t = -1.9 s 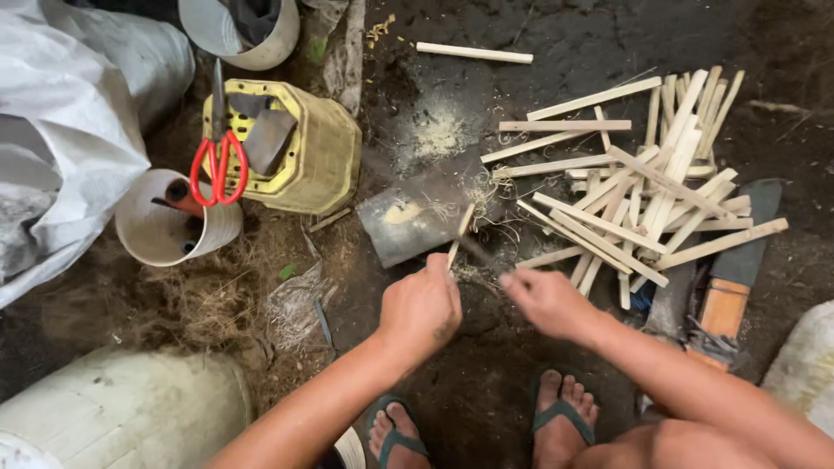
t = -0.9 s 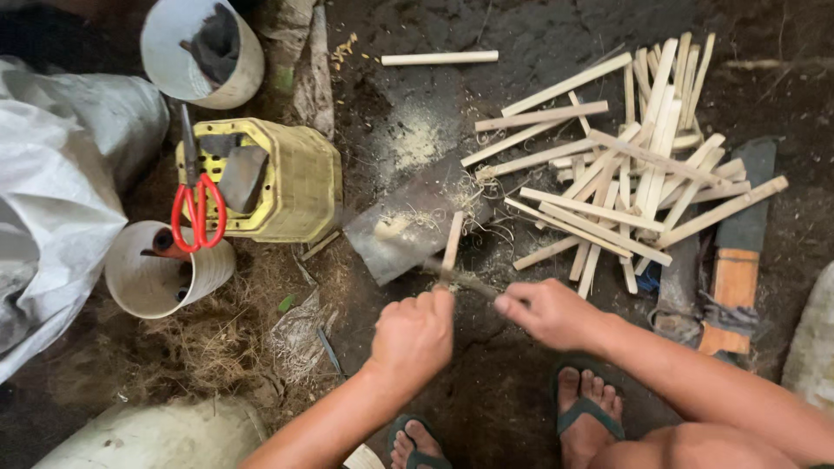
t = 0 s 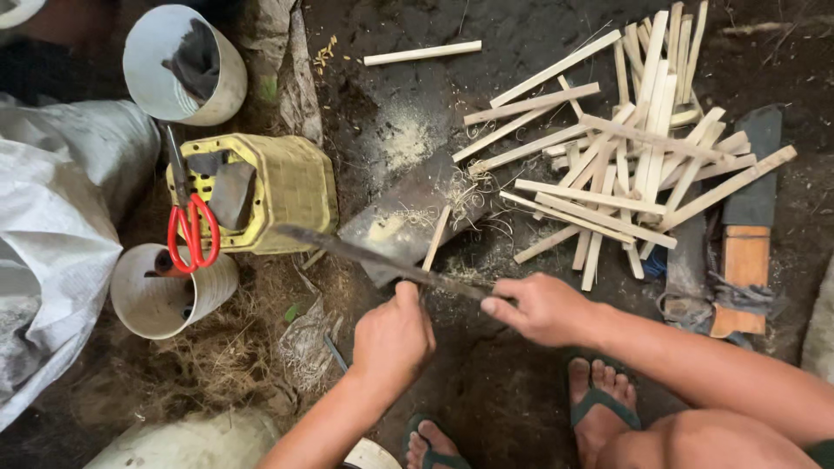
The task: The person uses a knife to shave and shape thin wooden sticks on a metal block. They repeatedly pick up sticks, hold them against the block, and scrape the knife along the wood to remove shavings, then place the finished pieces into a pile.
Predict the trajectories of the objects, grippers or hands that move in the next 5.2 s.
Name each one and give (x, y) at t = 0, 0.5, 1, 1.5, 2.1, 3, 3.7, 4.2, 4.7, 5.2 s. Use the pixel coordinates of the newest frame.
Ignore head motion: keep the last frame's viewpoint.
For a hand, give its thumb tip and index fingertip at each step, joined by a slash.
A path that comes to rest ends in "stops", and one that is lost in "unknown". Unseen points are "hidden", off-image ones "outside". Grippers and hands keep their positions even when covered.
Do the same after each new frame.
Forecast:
large knife with dark blade: (410, 272) (460, 248) (472, 242) (471, 222) (464, 234) (479, 200) (479, 200) (463, 201) (463, 239) (451, 268)
thin wooden stick: (434, 245) (428, 255) (434, 250) (438, 259) (419, 213) (382, 81) stops
flat pale wooden stick: (532, 104) (532, 104) (532, 104) (532, 104) (532, 104) (539, 97) (553, 160) (565, 214) (382, 215) (354, 253)
long wooden stick: (555, 69) (555, 69) (555, 69) (555, 69) (555, 69) (559, 60) (581, 80) (548, 88) stops
narrow pale wooden stick: (503, 133) (503, 133) (503, 133) (503, 133) (503, 133) (524, 112) (498, 174) (524, 157) stops
slim tan wooden stick: (649, 139) (649, 139) (649, 139) (649, 139) (649, 139) (649, 139) (635, 138) (565, 142) stops
left hand: (419, 303)/(408, 302) (418, 301)/(404, 292) (417, 302)/(415, 282) (429, 311)/(430, 293) (377, 258)/(384, 242) (511, 110)/(502, 67) (545, 147)/(542, 109) (540, 239)/(529, 241) (397, 225)/(395, 204) (333, 246)/(331, 231)
right hand: (494, 302)/(508, 305) (495, 281)/(515, 293) (504, 274)/(512, 287) (509, 254)/(535, 272) (496, 279)/(529, 228) (504, 278)/(522, 228) (506, 278)/(518, 231) (514, 282)/(526, 248) (515, 283)/(532, 244) (493, 304)/(494, 314)

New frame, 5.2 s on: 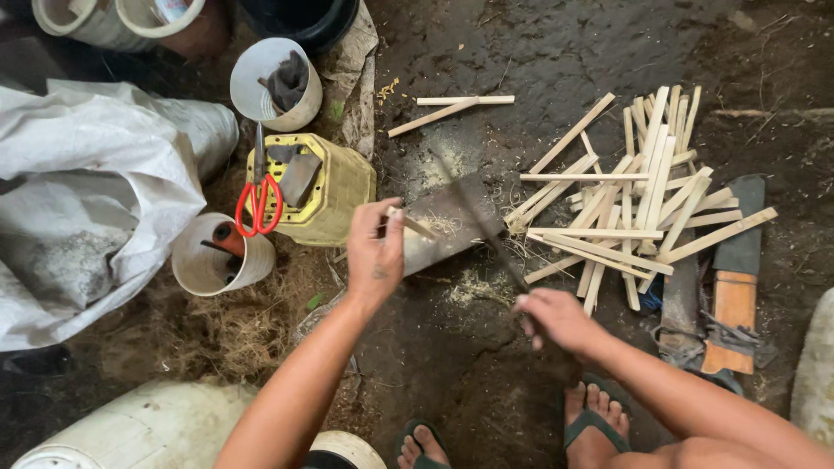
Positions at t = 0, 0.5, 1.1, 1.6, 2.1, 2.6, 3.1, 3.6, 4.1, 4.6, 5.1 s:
large knife with dark blade: (493, 241) (510, 230) (481, 210) (448, 184) (496, 189) (471, 204) (454, 196) (495, 201) (454, 210) (452, 208) (501, 206)
flat pale wooden stick: (412, 224) (444, 222) (472, 217) (473, 206) (468, 217) (466, 206) (459, 210) (456, 217) (466, 208) (462, 204) (454, 219)
left hand: (398, 211)/(397, 202) (435, 228)/(427, 215) (433, 260)/(439, 238) (435, 258)/(438, 238) (427, 274)/(432, 239) (438, 253)/(435, 239) (445, 250)/(430, 256) (441, 243)/(426, 253) (440, 245)/(427, 258) (433, 242)/(419, 255) (431, 244)/(425, 261)
right hand: (522, 301)/(522, 314) (536, 295)/(537, 306) (502, 276)/(504, 281) (503, 274)/(506, 288) (510, 261)/(523, 281) (519, 261)/(529, 277) (496, 271)/(509, 285) (509, 254)/(521, 271) (507, 282)/(515, 293) (502, 276)/(514, 284) (519, 261)/(535, 276)

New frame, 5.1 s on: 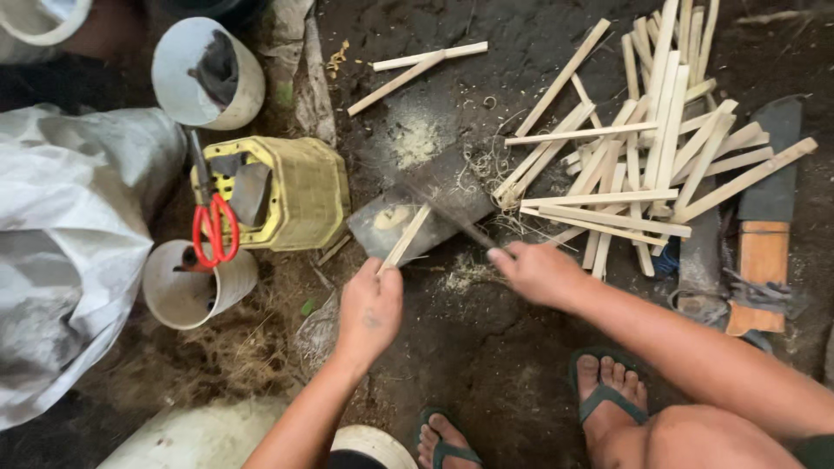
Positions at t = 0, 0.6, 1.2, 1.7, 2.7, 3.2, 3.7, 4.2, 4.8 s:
large knife with dark blade: (456, 219) (396, 257) (390, 260) (385, 257) (464, 231) (418, 246) (478, 238) (471, 204) (483, 229)
flat pale wooden stick: (405, 240) (431, 235) (437, 240) (441, 230) (442, 245) (432, 242) (426, 243) (416, 231) (418, 244)
left hand: (387, 265)/(387, 281) (392, 278)/(397, 286) (407, 280)/(408, 301) (407, 281)/(410, 301) (430, 271)/(433, 298) (409, 269)/(410, 297) (415, 266)/(413, 294) (406, 256)/(407, 281) (413, 253)/(408, 260)
right hand: (494, 256)/(514, 266) (464, 302)/(483, 310) (477, 301)/(499, 303) (477, 296)/(496, 294) (492, 268)/(510, 284) (491, 276)/(510, 286) (501, 268)/(520, 280) (516, 256)/(537, 262) (511, 274)/(527, 286)

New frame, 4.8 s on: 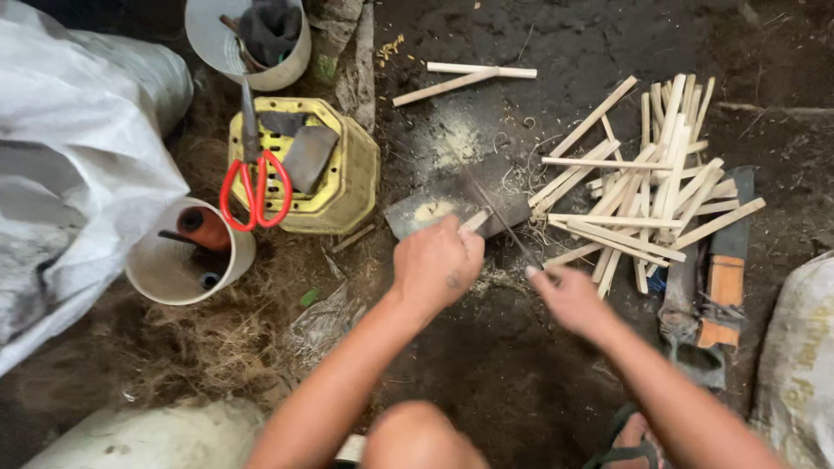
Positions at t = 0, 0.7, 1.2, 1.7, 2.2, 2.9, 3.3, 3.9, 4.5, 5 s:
large knife with dark blade: (506, 228) (483, 191) (511, 230) (514, 226) (510, 216) (513, 203) (518, 220) (462, 208) (468, 209) (503, 190)
flat pale wooden stick: (472, 224) (483, 213) (489, 204) (486, 216) (480, 214) (482, 216) (476, 223) (476, 220) (478, 223) (473, 229)
left hand: (469, 231)/(454, 240) (465, 229)/(450, 243) (458, 227)/(443, 240) (465, 222)/(449, 239) (458, 213)/(445, 210) (456, 216)/(445, 228) (458, 224)/(448, 234) (446, 224)/(435, 242) (435, 215)/(425, 241) (455, 237)/(427, 220)
right hand: (531, 274)/(538, 289) (499, 256)/(500, 275) (504, 262)/(503, 274) (507, 253)/(504, 273) (504, 256)/(504, 287) (501, 245)/(494, 270) (507, 254)/(505, 279) (489, 278)/(488, 288) (477, 277)/(474, 294) (505, 246)/(499, 272)

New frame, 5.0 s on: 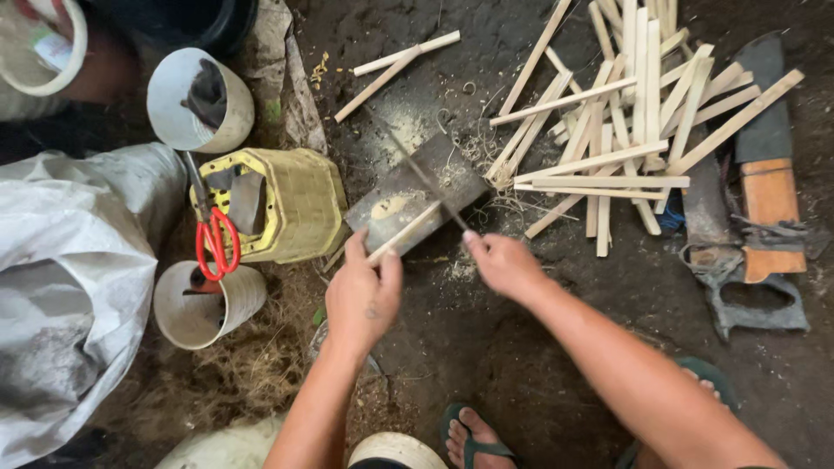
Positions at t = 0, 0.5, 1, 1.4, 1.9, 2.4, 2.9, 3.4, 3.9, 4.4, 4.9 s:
large knife with dark blade: (433, 186) (409, 241) (447, 210) (413, 243) (426, 190) (449, 203) (427, 234) stops
flat pale wooden stick: (405, 233) (406, 233) (401, 232) (400, 225) (395, 228) (435, 231) (456, 240) (451, 250) (457, 244) (453, 241) (441, 237)
left hand: (383, 246)/(363, 238) (388, 257)/(378, 261) (381, 256)/(373, 262) (362, 251)/(383, 277) (361, 254)/(377, 274) (390, 278)/(403, 315) (443, 292)/(461, 293) (443, 291)/(469, 297) (445, 291)/(471, 299) (447, 288)/(468, 293) (434, 281)/(462, 288)
right hand: (470, 238)/(480, 264) (447, 272)/(456, 286) (470, 242)/(481, 259) (451, 275)/(465, 291) (472, 237)/(493, 258) (479, 217)/(485, 194) (459, 235)/(447, 236) (474, 226)/(476, 200) (516, 163)/(517, 168) (464, 212)/(470, 209) (564, 121)/(573, 121)

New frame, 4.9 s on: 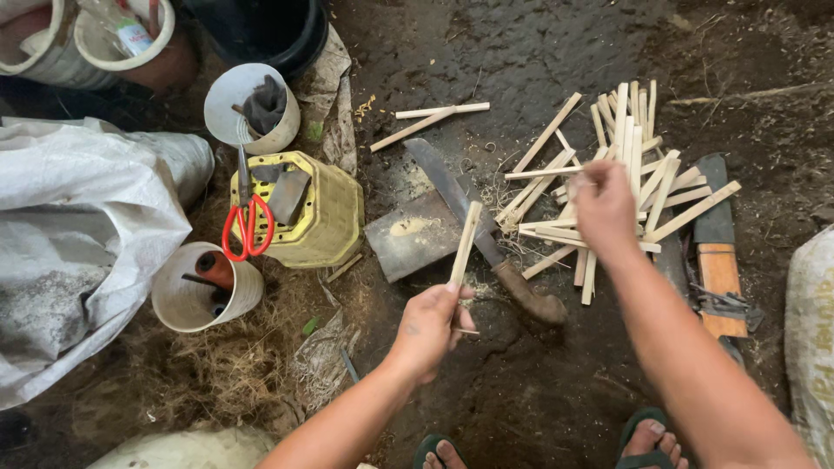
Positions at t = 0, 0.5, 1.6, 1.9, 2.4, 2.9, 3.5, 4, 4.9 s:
large knife with dark blade: (477, 232) (477, 232) (477, 232) (477, 232) (477, 232) (469, 225) (434, 254) (404, 227) (456, 230)
flat pale wooden stick: (464, 248) (459, 235) (480, 244) (461, 230) (420, 239) (405, 234) (430, 247) (432, 240) (427, 246)
left hand: (453, 283)/(474, 296) (452, 273)/(472, 282) (464, 282)/(483, 296) (452, 270)/(470, 271) (409, 236)/(401, 213) (386, 232)/(383, 223) (410, 271)/(396, 278) (408, 269)/(393, 279) (398, 254)/(397, 246)
right hand: (575, 171)/(580, 174) (525, 212)/(525, 210) (520, 169)/(522, 174) (473, 254)/(468, 249) (441, 270)/(436, 265) (507, 297)/(523, 276) (451, 310)/(457, 311) (465, 293)/(474, 311) (488, 289)/(504, 301)

